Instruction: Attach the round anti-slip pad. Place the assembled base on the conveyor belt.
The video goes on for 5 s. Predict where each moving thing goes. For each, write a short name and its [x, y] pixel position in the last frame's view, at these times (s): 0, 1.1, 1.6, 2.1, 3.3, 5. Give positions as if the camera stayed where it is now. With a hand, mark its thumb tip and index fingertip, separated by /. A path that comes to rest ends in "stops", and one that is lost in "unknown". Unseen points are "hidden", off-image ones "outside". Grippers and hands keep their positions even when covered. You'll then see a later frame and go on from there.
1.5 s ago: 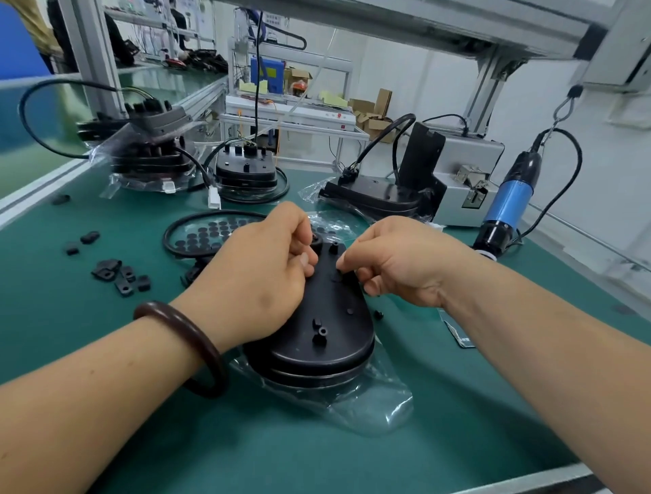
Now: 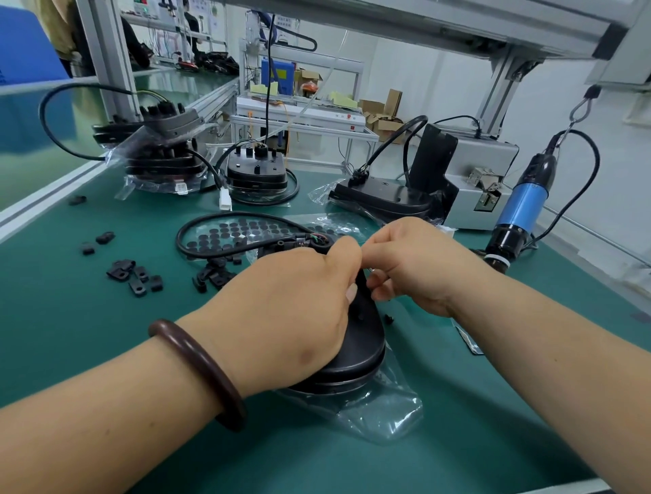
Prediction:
black oval base with cable: [351, 331] [351, 331] [351, 331] [328, 317] hidden hidden
left hand: [359, 280]/[341, 282] [197, 89]/[204, 81] [294, 47]/[285, 21] [217, 231]/[236, 217] unknown
right hand: [351, 270]/[356, 277] [377, 234]/[386, 234] [465, 130]/[455, 136] [381, 284]/[379, 277] outside unknown

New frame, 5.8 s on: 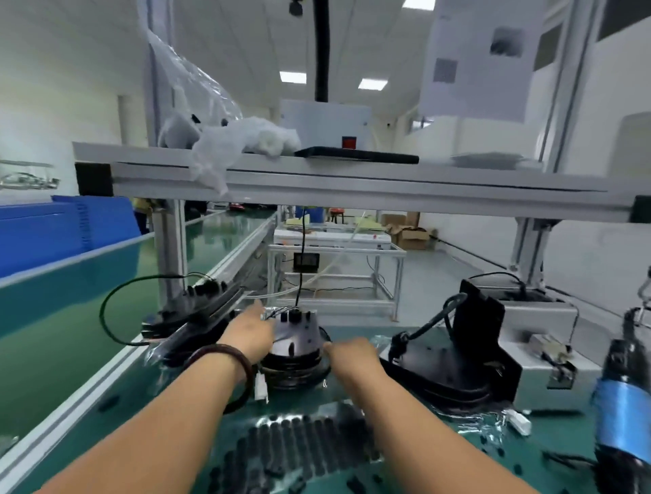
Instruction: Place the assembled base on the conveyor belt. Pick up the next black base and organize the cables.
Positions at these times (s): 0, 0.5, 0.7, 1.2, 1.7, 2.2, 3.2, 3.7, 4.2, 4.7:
black oval base with cable: [295, 348] [303, 337] [307, 322] [352, 354] [372, 442] [391, 380] outside outside stops
left hand: [267, 319]/[260, 299] [280, 314]/[280, 316] [289, 311]/[283, 316] [313, 336]/[324, 342] [308, 424]/[326, 429] [278, 370]/[271, 391] [348, 286]/[365, 246] [403, 274]/[440, 249] [391, 444]/[391, 433] [394, 329]/[410, 333]
right hand: [324, 344]/[330, 354] [314, 336]/[314, 338] [315, 324]/[312, 327] [373, 366]/[369, 361] [401, 456]/[415, 435] [427, 403]/[417, 388] outside [347, 351]/[354, 364] [376, 321]/[390, 345] [393, 295]/[399, 302]

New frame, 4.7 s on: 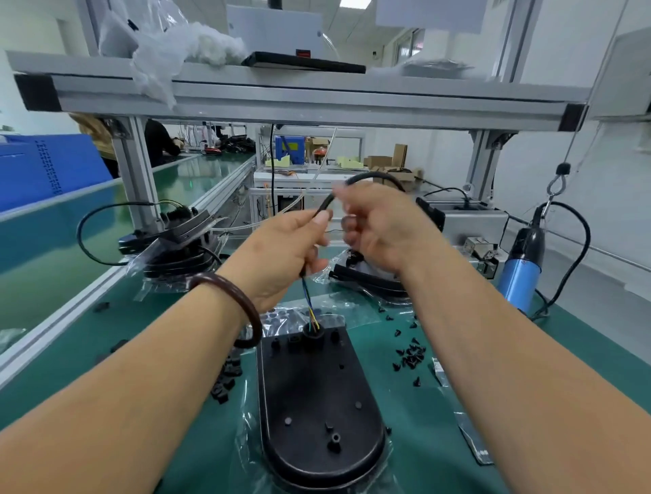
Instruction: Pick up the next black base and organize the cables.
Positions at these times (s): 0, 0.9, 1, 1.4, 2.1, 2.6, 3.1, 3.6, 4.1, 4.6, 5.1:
black oval base with cable: [319, 405] [319, 405] [319, 405] [319, 405] [298, 394] [297, 394] [299, 396] [303, 397] [306, 400] [320, 418] [320, 425]
left hand: [327, 217]/[341, 220] [268, 173]/[241, 203] [270, 172]/[240, 203] [264, 137]/[247, 185] [271, 205]/[222, 240] [268, 214]/[221, 247] [239, 247]/[235, 236] [267, 316]/[274, 309] [277, 314]/[273, 317] [303, 321]/[313, 324] [144, 400]/[141, 394]
right hand: [329, 191]/[334, 197] [411, 195]/[412, 202] [404, 219]/[413, 223] [383, 237]/[384, 236] [473, 223]/[485, 217] [457, 252]/[452, 249] [438, 230]/[445, 222] [365, 277]/[393, 264] [300, 338]/[282, 325] [336, 340]/[293, 314] [330, 338]/[287, 328]

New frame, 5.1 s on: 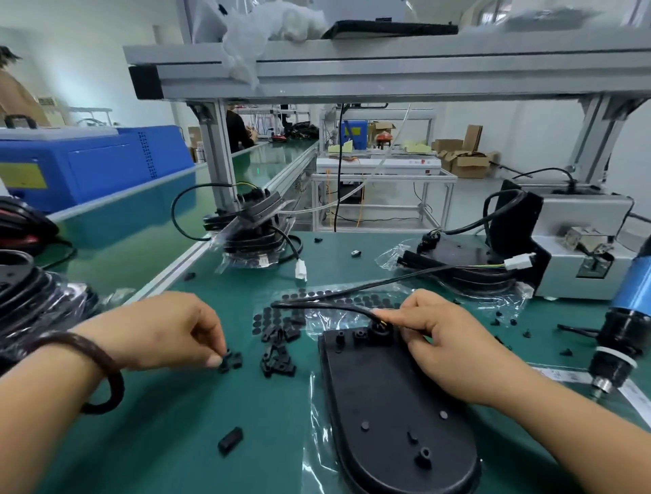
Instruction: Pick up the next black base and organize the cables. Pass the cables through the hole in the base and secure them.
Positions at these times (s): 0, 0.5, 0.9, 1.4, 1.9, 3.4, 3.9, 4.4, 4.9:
small black cable clamp: [224, 365] [253, 353] [288, 325] [354, 273] [373, 267] [361, 287] [374, 313] [366, 316] [358, 322]
left hand: [226, 361]/[224, 356] [267, 360]/[250, 342] [261, 319]/[254, 328] [355, 263]/[361, 285] [361, 275]/[378, 279] [356, 288]/[358, 271] [361, 318]/[361, 318] [360, 315]/[358, 311] [357, 320]/[357, 306]
right hand: [403, 326]/[359, 310] [400, 327]/[362, 321] [399, 329]/[363, 317] [361, 275]/[342, 246] [365, 280]/[364, 261] [356, 278]/[356, 278] [364, 297]/[377, 303] [360, 308]/[356, 317] [359, 324]/[362, 319]

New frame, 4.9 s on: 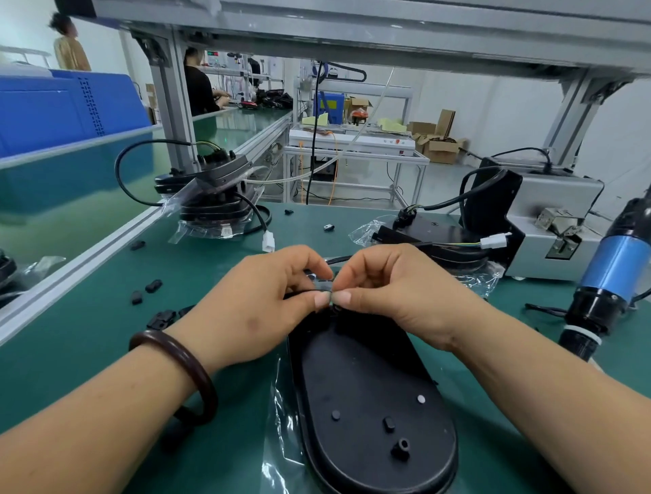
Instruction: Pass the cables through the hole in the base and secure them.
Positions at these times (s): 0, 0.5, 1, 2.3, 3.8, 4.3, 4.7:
left hand: [330, 297]/[331, 281] [324, 300]/[334, 297] [347, 312]/[335, 299] [340, 303]/[336, 299] [320, 292]/[331, 286] [341, 316]/[334, 303] [339, 319]/[336, 306]
right hand: [332, 301]/[336, 296] [329, 295]/[333, 296] [413, 238]/[411, 238] [338, 294]/[337, 299] [341, 308]/[342, 314] [351, 309]/[340, 314] [360, 313]/[336, 309]

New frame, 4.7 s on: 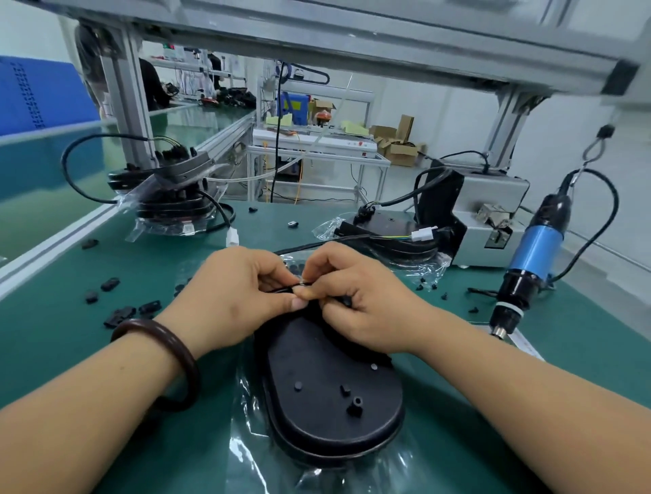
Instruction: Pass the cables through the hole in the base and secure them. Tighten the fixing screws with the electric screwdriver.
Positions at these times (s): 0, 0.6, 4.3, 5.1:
blue and black electric screwdriver: [535, 254] [535, 254] [327, 141] [319, 148]
right hand: [321, 299]/[299, 296] [484, 215]/[472, 218] [285, 153]/[291, 125] [270, 169]/[275, 134]

